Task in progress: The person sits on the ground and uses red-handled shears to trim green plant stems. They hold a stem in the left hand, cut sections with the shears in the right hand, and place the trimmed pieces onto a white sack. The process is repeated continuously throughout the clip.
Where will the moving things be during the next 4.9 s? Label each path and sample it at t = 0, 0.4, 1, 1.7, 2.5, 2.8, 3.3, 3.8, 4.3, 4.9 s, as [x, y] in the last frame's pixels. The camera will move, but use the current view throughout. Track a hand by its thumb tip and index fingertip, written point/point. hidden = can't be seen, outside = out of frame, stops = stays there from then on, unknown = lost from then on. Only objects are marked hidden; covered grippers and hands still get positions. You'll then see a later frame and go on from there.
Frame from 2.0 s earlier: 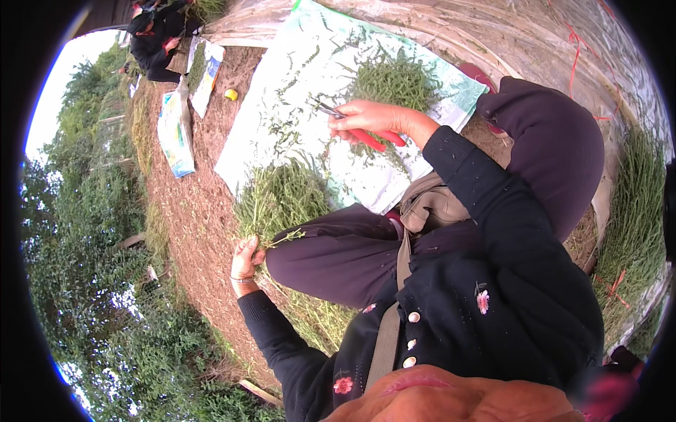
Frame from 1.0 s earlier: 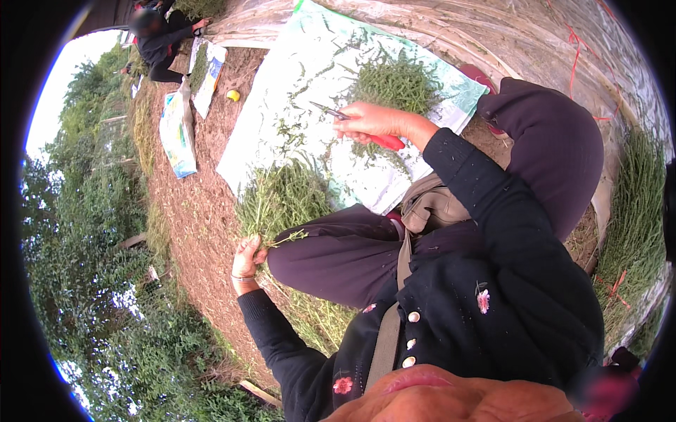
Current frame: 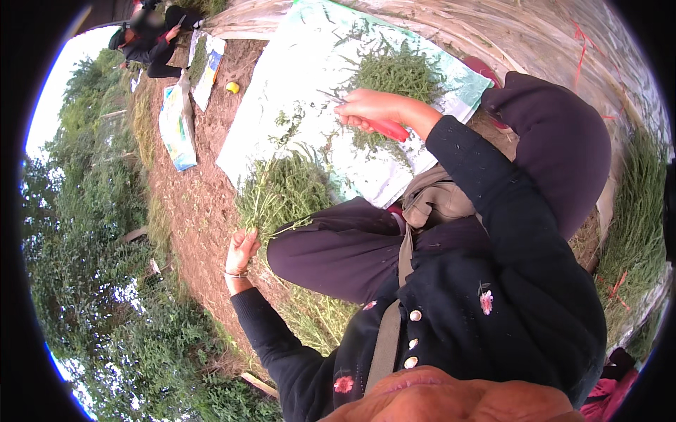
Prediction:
red-handled shears: [362, 115] [343, 130] [349, 133] [388, 159] [397, 161] [399, 158] [402, 154] [405, 151] [402, 152] [387, 143]
bunch of sparse green stems: [264, 190] [247, 192] [271, 175] [219, 276] [252, 315] [271, 351] hidden hidden hidden hidden
bunch of long leafy green stems: hidden hidden hidden hidden hidden hidden hidden [293, 258] [224, 295] [171, 263]
left hand: [254, 231]/[249, 244] [247, 228]/[257, 234] [264, 219]/[257, 234] [231, 294]/[241, 296] [286, 342]/[296, 335] [295, 365]/[302, 361] [336, 276]/[331, 284] [312, 289]/[310, 287] [260, 332]/[260, 326] [177, 281]/[181, 268]
right hand: [336, 111]/[346, 124] [321, 129]/[329, 142] [322, 132]/[330, 138] [362, 159]/[370, 159] [372, 165]/[379, 165] [373, 162]/[380, 164] [379, 156]/[386, 157] [380, 151]/[386, 153] [376, 153]/[383, 154] [356, 147]/[362, 148]

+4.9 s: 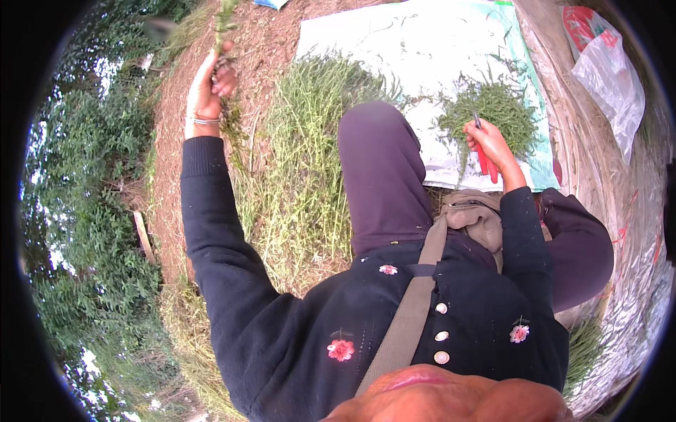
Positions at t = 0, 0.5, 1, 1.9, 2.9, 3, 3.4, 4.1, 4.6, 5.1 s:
red-handled shears: [484, 149] [478, 140] [488, 100] [467, 77] [482, 121] [483, 120] [488, 112] [507, 103] [508, 108] [502, 110]
bunch of long leafy green stems: [223, 37] outside outside outside [465, 31] [469, 32] [465, 34] [447, 27] [450, 41] [430, 53]
left hand: [207, 58]/[224, 52] outside [302, 56]/[317, 69] [365, 51]/[370, 54] [403, 62]/[404, 61] [407, 65]/[407, 64] [404, 70]/[405, 65] [383, 60]/[385, 66] [376, 66]/[373, 71] [363, 73]/[360, 69]
right hand: [464, 127]/[463, 132] [463, 116]/[460, 120] [488, 75]/[486, 64] [463, 44]/[446, 46] [470, 102]/[465, 103] [471, 102]/[468, 102] [476, 93]/[475, 92] [503, 83]/[494, 85] [497, 85]/[491, 88] [492, 91]/[485, 91]

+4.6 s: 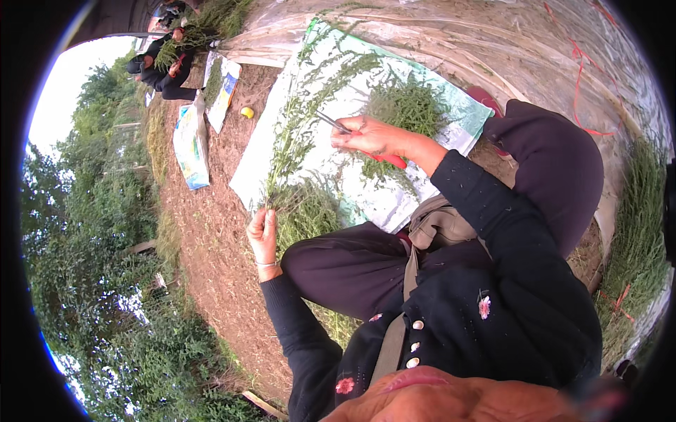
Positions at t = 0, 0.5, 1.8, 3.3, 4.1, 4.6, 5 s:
red-handled shears: [361, 140] [361, 146] [381, 147] [363, 125] [386, 123] [383, 136] [378, 129]
bunch of long leafy green stems: [290, 137] [293, 157] [289, 158] [299, 187] [275, 177] [282, 177] [285, 176]
left hand: [271, 212]/[274, 217] [272, 221]/[268, 220] [270, 219]/[263, 215] [272, 231]/[266, 221] [255, 243]/[248, 236] [256, 244]/[250, 239] [259, 247]/[254, 241]
right hand: [333, 141]/[336, 144] [337, 148]/[337, 150] [352, 142]/[358, 150] [335, 127]/[351, 138] [362, 121]/[370, 136] [358, 129]/[364, 145] [351, 124]/[361, 137]

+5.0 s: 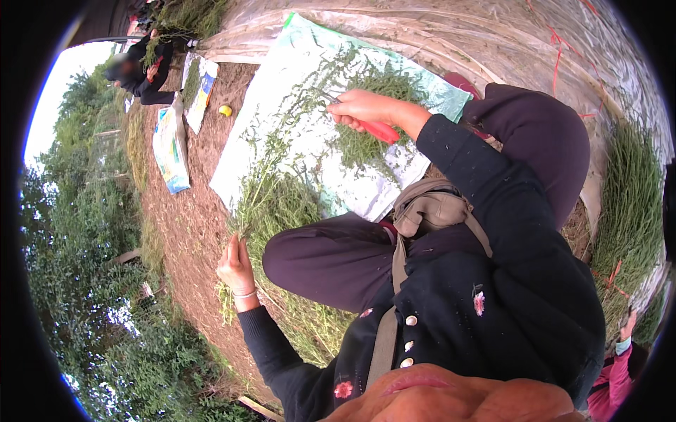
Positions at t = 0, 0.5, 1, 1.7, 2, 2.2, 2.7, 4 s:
red-handled shears: [356, 114] [359, 114] [361, 105] [361, 100] [352, 127] [351, 128] [365, 82] [364, 111]
bunch of long leafy green stems: [264, 167] [255, 172] [259, 175] [259, 179] [260, 181] [266, 180] [254, 170] [261, 162]
right hand: [328, 109]/[339, 122] [331, 111]/[338, 122] [332, 101]/[342, 113] [333, 98]/[345, 111] [325, 128]/[339, 139] [324, 127]/[338, 137] [341, 66]/[345, 82] [340, 114]/[347, 124]

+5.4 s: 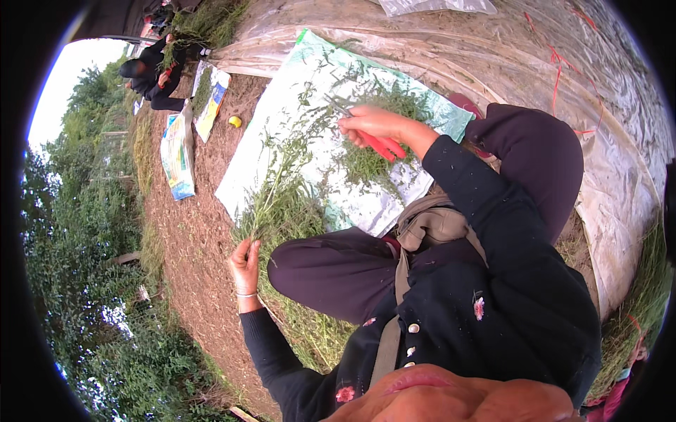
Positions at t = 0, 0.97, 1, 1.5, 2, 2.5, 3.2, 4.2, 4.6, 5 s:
red-handled shears: [364, 129] [360, 137] [357, 139] [343, 155] [338, 152] [337, 160] [341, 157] [342, 162] [343, 156] [337, 163]
bunch of long leafy green stems: [277, 179] [248, 171] [248, 171] [270, 169] [282, 160] [283, 172] [271, 176] [279, 183] [283, 192] [284, 194]
left hand: [258, 243]/[254, 242] [241, 249]/[247, 259] [241, 249]/[247, 260] [250, 235]/[256, 245] [259, 223]/[267, 231] [258, 227]/[267, 235] [249, 239]/[263, 240] [255, 237]/[266, 242] [259, 234]/[270, 244] [257, 238]/[269, 247]
right hand: [340, 120]/[347, 132] [338, 132]/[343, 144] [336, 136]/[341, 147] [322, 158]/[326, 165] [309, 150]/[315, 156] [312, 152]/[324, 160] [318, 153]/[321, 165] [319, 161]/[323, 173] stops

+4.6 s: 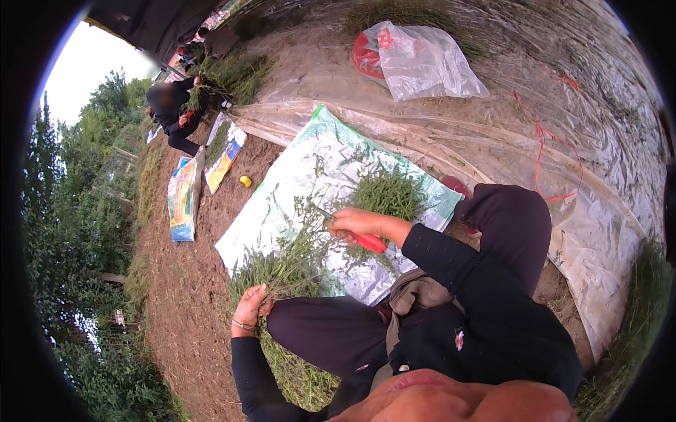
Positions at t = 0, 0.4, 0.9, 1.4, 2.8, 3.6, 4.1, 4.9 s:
red-handled shears: [349, 228] [343, 233] [346, 229] [348, 231] [335, 254] [338, 235] [345, 237] [347, 229]
bunch of long leafy green stems: [290, 253] [291, 255] [293, 252] [284, 248] [270, 223] [280, 220] [274, 218] [283, 218]
left hand: [264, 286]/[272, 297] [261, 290]/[270, 300] [263, 283]/[272, 296] [255, 289]/[264, 295] [252, 271]/[265, 277] [259, 268]/[270, 274] [257, 268]/[267, 275] [265, 264]/[275, 271]
right hand: [331, 227]/[336, 236] [328, 231]/[333, 238] [333, 225]/[337, 232] [330, 228]/[335, 240] [316, 252]/[321, 265] [320, 228]/[323, 242] [325, 228]/[330, 238] [328, 218]/[331, 229]

